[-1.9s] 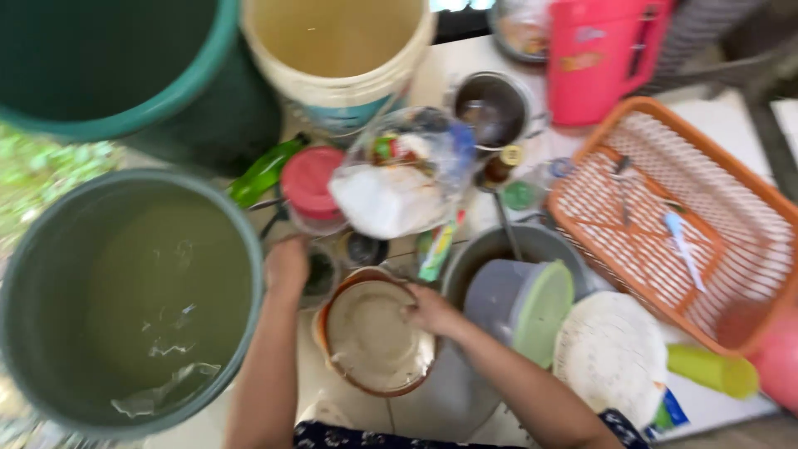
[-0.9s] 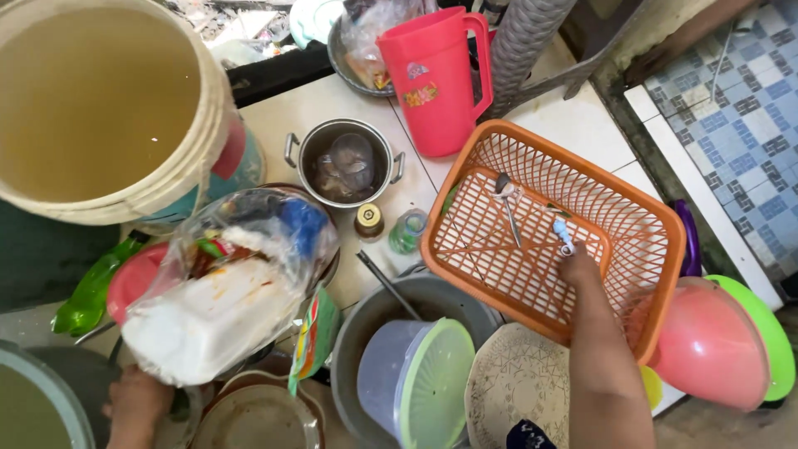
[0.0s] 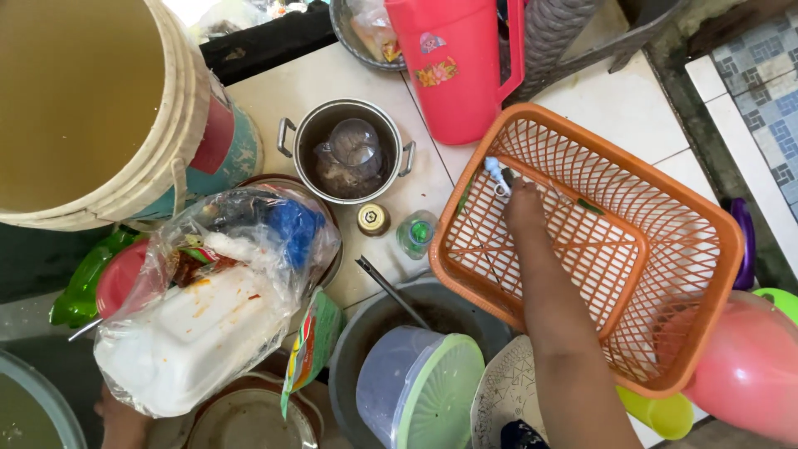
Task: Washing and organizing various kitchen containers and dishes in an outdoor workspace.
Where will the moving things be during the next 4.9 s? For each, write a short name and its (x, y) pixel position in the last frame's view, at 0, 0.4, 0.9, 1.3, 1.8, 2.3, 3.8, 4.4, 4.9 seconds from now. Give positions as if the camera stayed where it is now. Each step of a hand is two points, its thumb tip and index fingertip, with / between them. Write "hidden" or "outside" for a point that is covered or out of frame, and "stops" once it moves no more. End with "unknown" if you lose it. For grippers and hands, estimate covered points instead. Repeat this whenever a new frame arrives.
orange plastic basket: (586, 247) (586, 247) (586, 247) (586, 247) (604, 253) (744, 229) (630, 231) (631, 218) (616, 223)
blue and white training chopsticks: (499, 176) (521, 216) outside (274, 448) stops
metal spoon: (499, 212) (487, 218) (307, 440) outside stops
left hand: (171, 359)/(139, 333) (179, 360)/(147, 332) (176, 387)/(169, 358) (177, 393)/(166, 355) (176, 386)/(165, 350) (173, 382)/(158, 349) (176, 385)/(160, 358) (177, 383)/(167, 350) (178, 388)/(170, 353)
right hand: (514, 199)/(516, 181) (492, 257)/(487, 238) outside (401, 366)/(407, 354) (602, 318)/(611, 329) (777, 342)/(758, 308) (562, 294)/(582, 262) (525, 276)/(541, 298) (550, 315)/(567, 295)

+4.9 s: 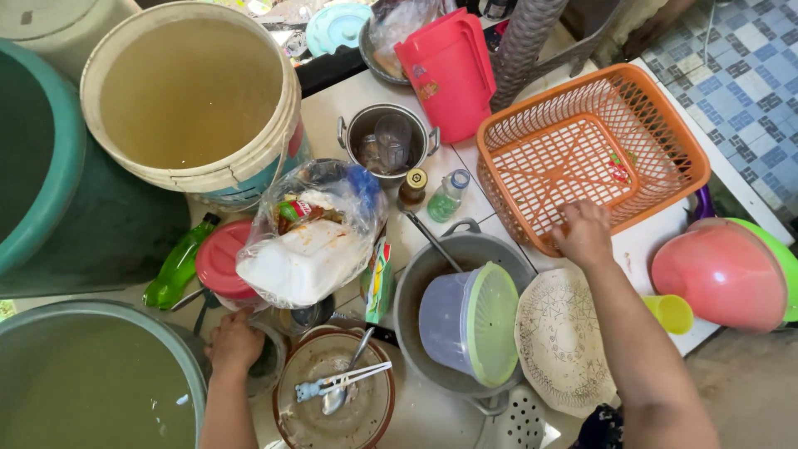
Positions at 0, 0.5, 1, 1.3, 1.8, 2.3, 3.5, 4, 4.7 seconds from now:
red plastic pitcher: (449, 77) (449, 77) (449, 77) (449, 77) (449, 77) (425, 114) (358, 0) (305, 64) (305, 63)
white patterned plate: (564, 339) (558, 341) (561, 341) (564, 322) (576, 319) (553, 300) stops
large grey metal pot: (464, 314) (464, 314) (464, 314) (468, 299) (452, 276) stops
purple container with green lid: (470, 322) (470, 322) (470, 322) (463, 299) (452, 285) stops
blue speckled bowl: (384, 56) (384, 56) (384, 56) (384, 56) (384, 56) (384, 56) (384, 56) (384, 56) (402, 63)
left hand: (259, 332)/(248, 306) (261, 358)/(249, 347) (425, 377)/(425, 376) (427, 345)/(423, 342) (451, 382)/(452, 384) (279, 271)/(278, 251) (267, 178)/(237, 189) stops
right hand: (554, 227)/(563, 210) (586, 364)/(593, 366) (598, 361)/(611, 362) (595, 361)/(597, 363) (599, 315)/(617, 297) (465, 164)/(468, 142) (364, 49)/(364, 29) (326, 93)/(324, 83) (405, 118)/(404, 100)

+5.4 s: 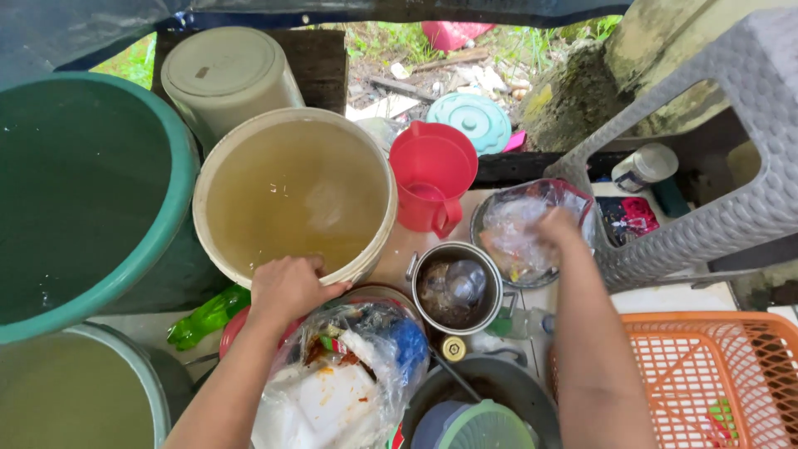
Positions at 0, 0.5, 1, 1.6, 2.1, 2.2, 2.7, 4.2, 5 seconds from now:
clear trash bag with white foam box: (340, 378) (340, 378) (340, 378) (340, 378) (354, 400) (347, 399) (352, 403) (331, 366) (346, 354)
clear plastic bag of food wrappers: (534, 228) (521, 227) (538, 230) (582, 239) (623, 370) (561, 437) outside outside outside
left hand: (349, 288)/(319, 280) (348, 287)/(319, 281) (353, 287)/(324, 282) (356, 292)/(329, 274) outside outside/(282, 442) (258, 398)/(267, 383) (310, 422)/(291, 378) (310, 431)/(307, 381)
right hand: (531, 238)/(546, 239) (532, 237)/(566, 221) (562, 256)/(572, 252) (651, 224)/(640, 213) (717, 254)/(696, 242) (684, 285)/(648, 281) (421, 357)/(406, 351) (414, 416)/(391, 399) (409, 357)/(426, 343)

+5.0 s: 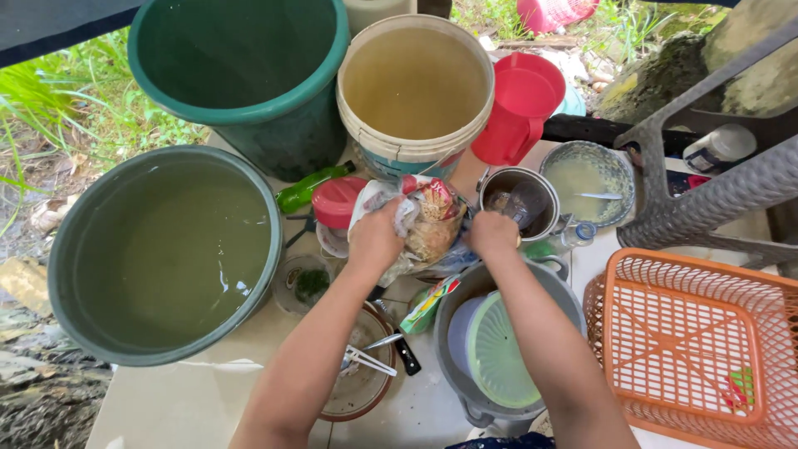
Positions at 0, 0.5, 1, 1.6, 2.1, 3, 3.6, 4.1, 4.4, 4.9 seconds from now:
clear trash bag with white foam box: (411, 227) (417, 236) (423, 238) (416, 239) (414, 223) (415, 225) (417, 232) (421, 246) (432, 234) (435, 236)
clear plastic bag of food wrappers: (430, 218) (440, 229) (448, 223) hidden hidden hidden hidden hidden hidden hidden
left hand: (394, 235)/(402, 198) (405, 259)/(421, 239) (405, 274)/(423, 256) (443, 183)/(428, 169) (424, 274)/(421, 221) (447, 238)/(425, 197) (436, 231)/(432, 196) (403, 270)/(400, 288) (429, 293)/(433, 284) (448, 269)/(447, 254)
right hand: (465, 234)/(480, 231) (480, 195)/(481, 192) (474, 175)/(480, 186) (415, 252)/(438, 195) (448, 203)/(458, 193) (427, 239)/(421, 224) (423, 252)/(414, 235) (465, 225)/(459, 222) (519, 225)/(513, 213) (523, 239)/(515, 226)

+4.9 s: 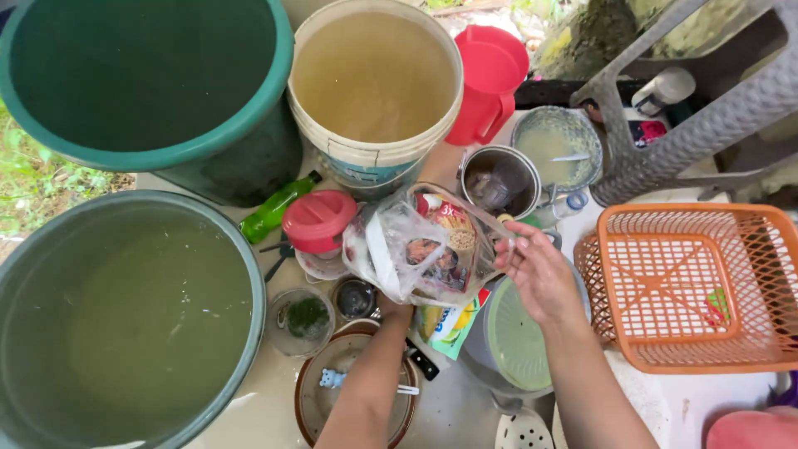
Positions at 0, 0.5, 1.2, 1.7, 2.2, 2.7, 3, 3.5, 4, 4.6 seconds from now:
clear trash bag with white foam box: (420, 247) (419, 253) (426, 258) (434, 287) (440, 286) (494, 260) (468, 251) (371, 260) (737, 168) (679, 109)
blue speckled bowl: (556, 150) (556, 150) (556, 150) (556, 150) (556, 150) (556, 150) (556, 150) (567, 158) (643, 102) (776, 200)
left hand: (437, 273)/(431, 256) (414, 281)/(402, 265) (440, 355)/(443, 341) (423, 282)/(401, 262) (447, 250)/(438, 242) (437, 214)/(427, 187) (390, 278)/(363, 206) (226, 232)/(243, 243) (640, 67)/(597, 55) outside/(670, 6)
right hand: (522, 241)/(509, 227) (515, 244)/(501, 232) (509, 242)/(498, 234) (488, 249)/(476, 239) (502, 271)/(496, 235) (580, 234)/(584, 233) (558, 192)/(562, 198) (563, 193)/(566, 185) (641, 154)/(634, 151) (777, 253)/(765, 244)

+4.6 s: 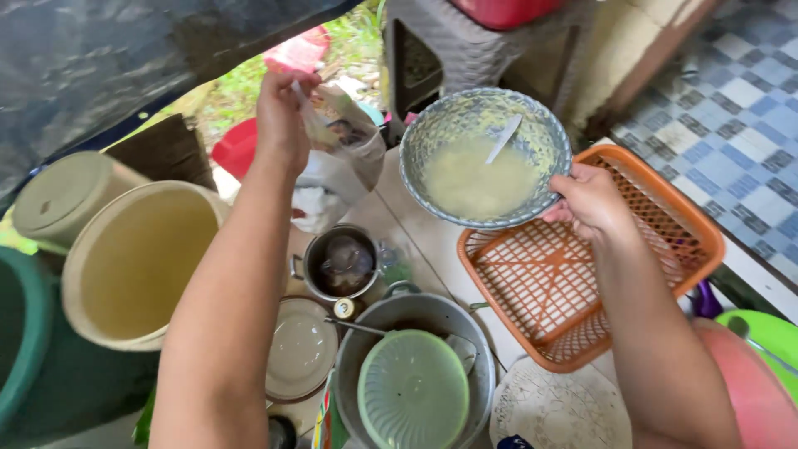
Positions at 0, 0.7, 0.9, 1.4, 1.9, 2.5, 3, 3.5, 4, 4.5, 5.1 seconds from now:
clear trash bag with white foam box: (337, 156) (400, 191) (385, 201) (416, 225) (407, 232) (396, 241) stops
blue speckled bowl: (485, 158) (524, 147) (503, 148) (490, 144) (417, 224) (247, 422) (290, 404) (265, 397) (283, 388) (281, 407) (295, 404)
left hand: (284, 73)/(303, 78) (397, 151)/(412, 156) (417, 172)/(425, 176) (393, 230)/(381, 216) (334, 358)/(328, 335) (285, 427)/(291, 404) (310, 424)/(311, 405) (297, 423)/(295, 398) (315, 414)/(321, 404) (314, 426)/(320, 413) (319, 424)/(325, 407)
right hand: (550, 180)/(540, 177) (596, 179)/(587, 178) (580, 178)/(571, 178) (566, 171)/(558, 170) (498, 215)/(489, 209) (323, 359)/(294, 327) (296, 409)/(281, 384) (300, 389)/(281, 376) (270, 391)/(260, 378) (264, 390)/(261, 379) (273, 387)/(276, 376)

